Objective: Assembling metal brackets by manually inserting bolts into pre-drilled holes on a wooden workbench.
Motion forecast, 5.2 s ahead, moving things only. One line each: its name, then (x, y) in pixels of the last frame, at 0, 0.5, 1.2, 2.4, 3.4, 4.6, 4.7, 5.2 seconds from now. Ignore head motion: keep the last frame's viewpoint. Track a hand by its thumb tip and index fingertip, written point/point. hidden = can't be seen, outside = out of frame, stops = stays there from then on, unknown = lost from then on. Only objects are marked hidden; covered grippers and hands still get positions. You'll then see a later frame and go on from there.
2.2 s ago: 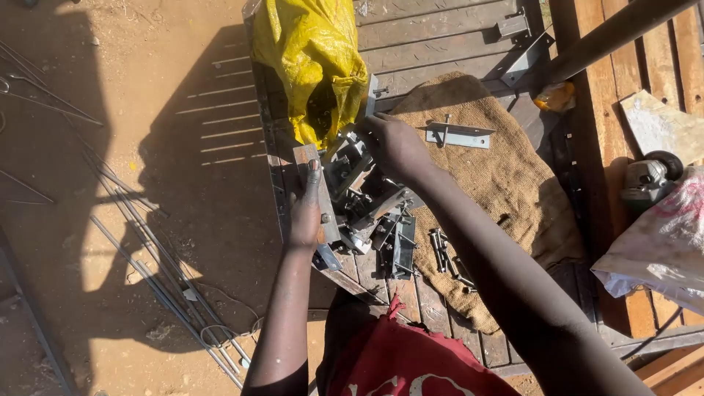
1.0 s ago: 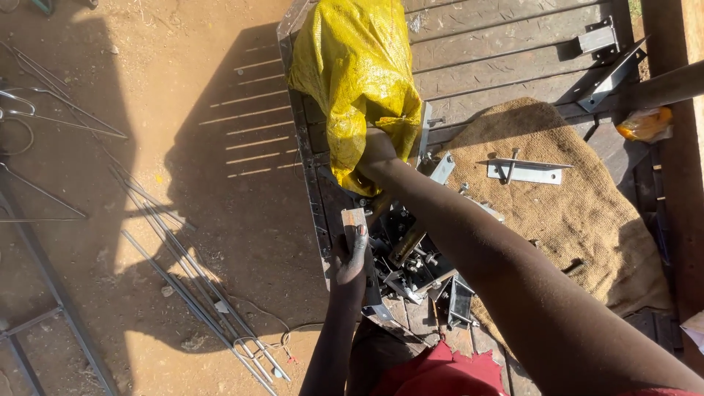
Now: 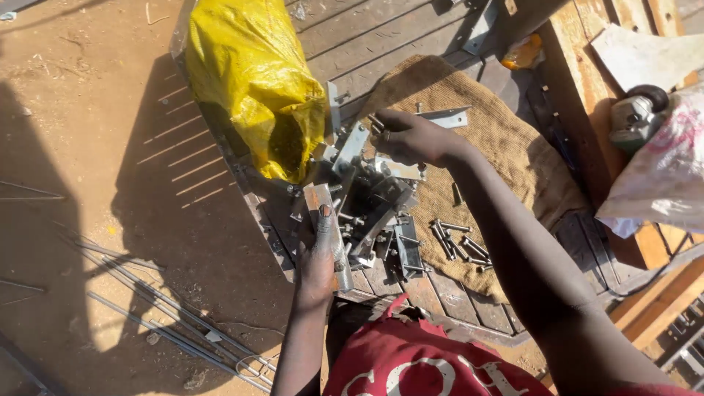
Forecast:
metal angle bracket with bolts: (328, 233) (428, 267) (471, 297) (484, 323) (483, 353) (478, 339) (479, 343) (492, 360)
handful of bolts and nuts: (377, 125) (486, 187) (484, 202) stops
left hand: (325, 206)/(319, 209) (434, 263)/(419, 261) (479, 271)/(442, 261) (494, 304)/(457, 289) (496, 340)/(459, 318) (473, 320)/(462, 310) (475, 320)/(468, 312) (496, 334)/(494, 337)
right hand: (373, 143)/(377, 139) (495, 190)/(487, 183) (514, 205)/(512, 205) (553, 328)/(539, 303) (540, 347)/(527, 330) (545, 344)/(526, 313) (548, 330)/(521, 311) (533, 331)/(522, 316)

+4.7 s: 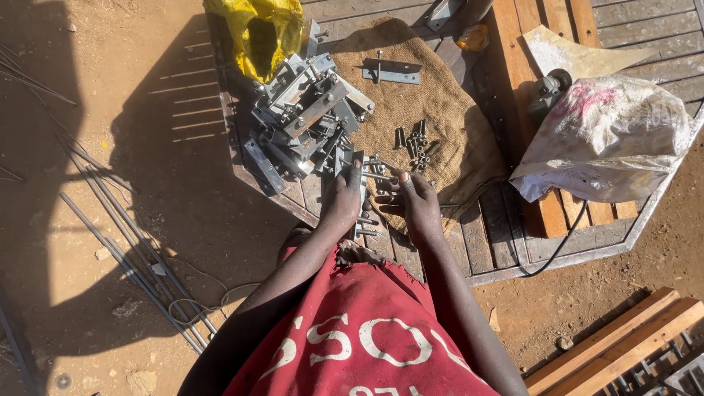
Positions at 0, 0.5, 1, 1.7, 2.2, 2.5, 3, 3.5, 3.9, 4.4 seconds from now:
metal angle bracket with bolts: (359, 198) (358, 196) (361, 198) (362, 198) (365, 197) (370, 197) (378, 194) (378, 189) (374, 177) (380, 180)
left hand: (354, 162)/(358, 178) (360, 159)/(368, 185) (359, 160)/(362, 176) (367, 162)/(359, 168) (368, 159)/(352, 165) (372, 162)/(356, 168) (379, 154)/(375, 171) (379, 148)/(371, 167) (383, 137)/(375, 160) (381, 165)/(381, 177)
right hand: (405, 173)/(395, 171) (397, 180)/(395, 177) (408, 187)/(405, 166) (418, 181)/(418, 164) (417, 182)/(420, 169) (402, 183)/(419, 172) (413, 169)/(412, 168) (419, 164)/(413, 175) (386, 196)/(388, 188) (393, 169)/(392, 174)

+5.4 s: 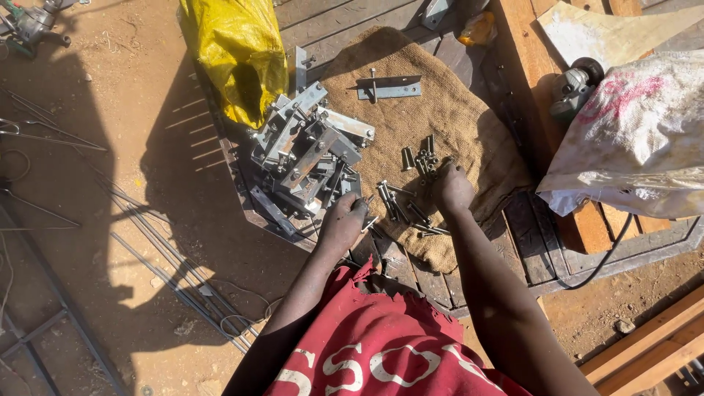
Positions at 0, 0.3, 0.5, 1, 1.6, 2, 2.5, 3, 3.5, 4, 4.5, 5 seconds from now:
metal angle bracket with bolts: (361, 225) (356, 232) (362, 238) (365, 250) (376, 264) (380, 275) (383, 264) (380, 260) (379, 239) (358, 232) (332, 238) (338, 238)
left hand: (365, 208)/(367, 217) (363, 217)/(363, 225) (369, 222)/(369, 230) (370, 240)/(370, 246) (377, 253)/(377, 262) (384, 266)/(378, 272) (385, 250)/(384, 260) (381, 246)/(380, 258) (382, 219)/(380, 226) (320, 185)/(338, 187) (324, 223)/(329, 234) (327, 225)/(330, 236)
right hand: (442, 179)/(445, 178) (392, 197)/(395, 190) (379, 220)/(383, 217) (377, 237)/(385, 233) (387, 252)/(388, 238) (395, 239)/(399, 252) (416, 247)/(417, 212) (407, 242)/(411, 208) (409, 230)/(409, 214) (355, 247)/(367, 231) (373, 237)/(380, 232) (386, 272)/(381, 261)

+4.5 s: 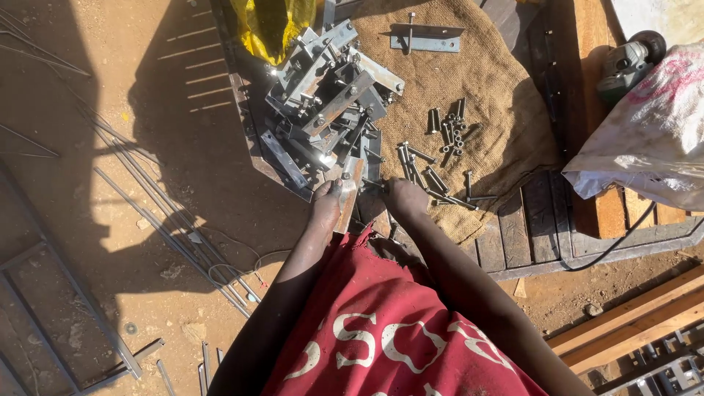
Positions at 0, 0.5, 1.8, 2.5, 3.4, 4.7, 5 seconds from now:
metal angle bracket with bolts: (348, 194) (355, 194) (376, 213) (364, 207) (376, 193) (371, 191) (366, 197)
left hand: (341, 177)/(345, 189) (344, 179)/(347, 191) (365, 205)/(375, 206) (352, 189)/(361, 190) (379, 160)/(360, 161) (373, 155)/(371, 173) (361, 158)/(359, 172)
right hand: (384, 199)/(391, 195) (394, 235)/(390, 224) (401, 183)/(407, 180) (379, 245)/(374, 239) (379, 218)/(388, 222) (457, 153)/(461, 148) (463, 163)/(466, 157)

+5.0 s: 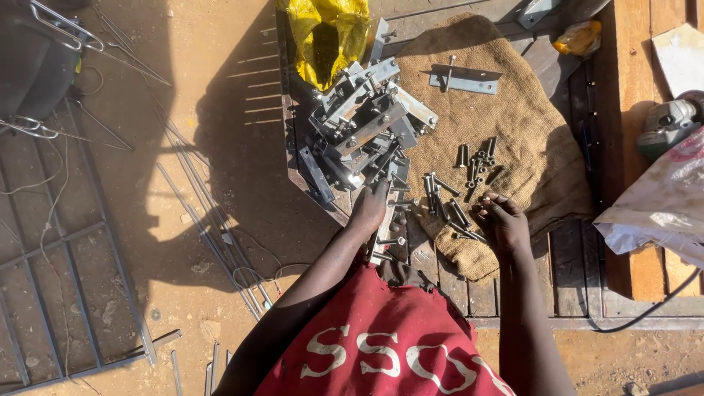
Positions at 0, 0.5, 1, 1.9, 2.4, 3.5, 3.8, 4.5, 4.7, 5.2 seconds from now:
metal angle bracket with bolts: (385, 220) (392, 237) (384, 253) (380, 246) (380, 247) (383, 245) (389, 247) stops
small silver nut: hidden (427, 211) (424, 232) (409, 245) (413, 239) (419, 224) (421, 242) (429, 230) (431, 245) (431, 247)
left hand: (384, 183)/(382, 197) (393, 195)/(393, 205) (391, 215)/(392, 210) (380, 211)/(383, 213) (384, 212)/(386, 209) (381, 208)/(384, 211) (389, 209)/(389, 213) (396, 207)/(392, 209) stops
right hand: (483, 201)/(488, 196) (430, 213)/(437, 200) (419, 223)/(424, 209) (406, 226)/(411, 213) (409, 224)/(415, 215) (428, 226)/(422, 209) (425, 225)/(422, 205) (423, 229)/(427, 221) (421, 236)/(433, 214) (427, 234)/(448, 207)

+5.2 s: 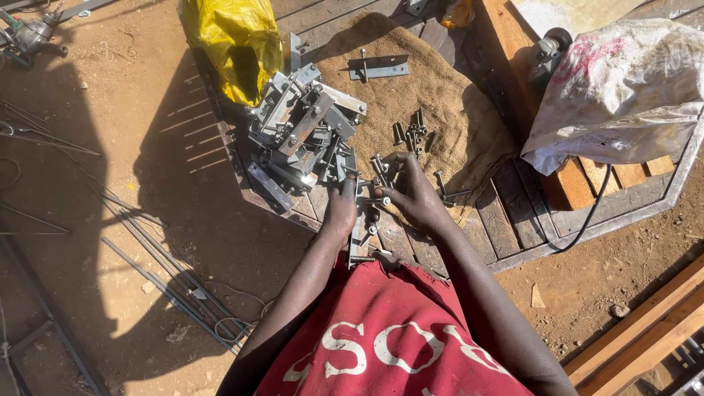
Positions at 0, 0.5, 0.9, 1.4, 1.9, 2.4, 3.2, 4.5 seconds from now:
metal angle bracket with bolts: (356, 222) (356, 223) (352, 215) (348, 196) (376, 214) (360, 205) (357, 210) (357, 217)
small silver nut: (386, 200) (386, 199) (371, 183) hidden hidden hidden hidden hidden
left hand: (349, 179)/(344, 191) (351, 180)/(347, 192) (333, 176)/(335, 184) (333, 184)/(325, 188) (368, 198)/(367, 210) (358, 187)/(355, 200) (356, 188)/(357, 202) (365, 190)/(361, 203)
right hand: (378, 189)/(389, 160) (384, 172)/(386, 178) (376, 184)/(379, 199) (362, 209)/(365, 216) (394, 182)/(393, 185) (389, 177)/(382, 171) (367, 184)/(364, 176) (375, 186)/(374, 184)

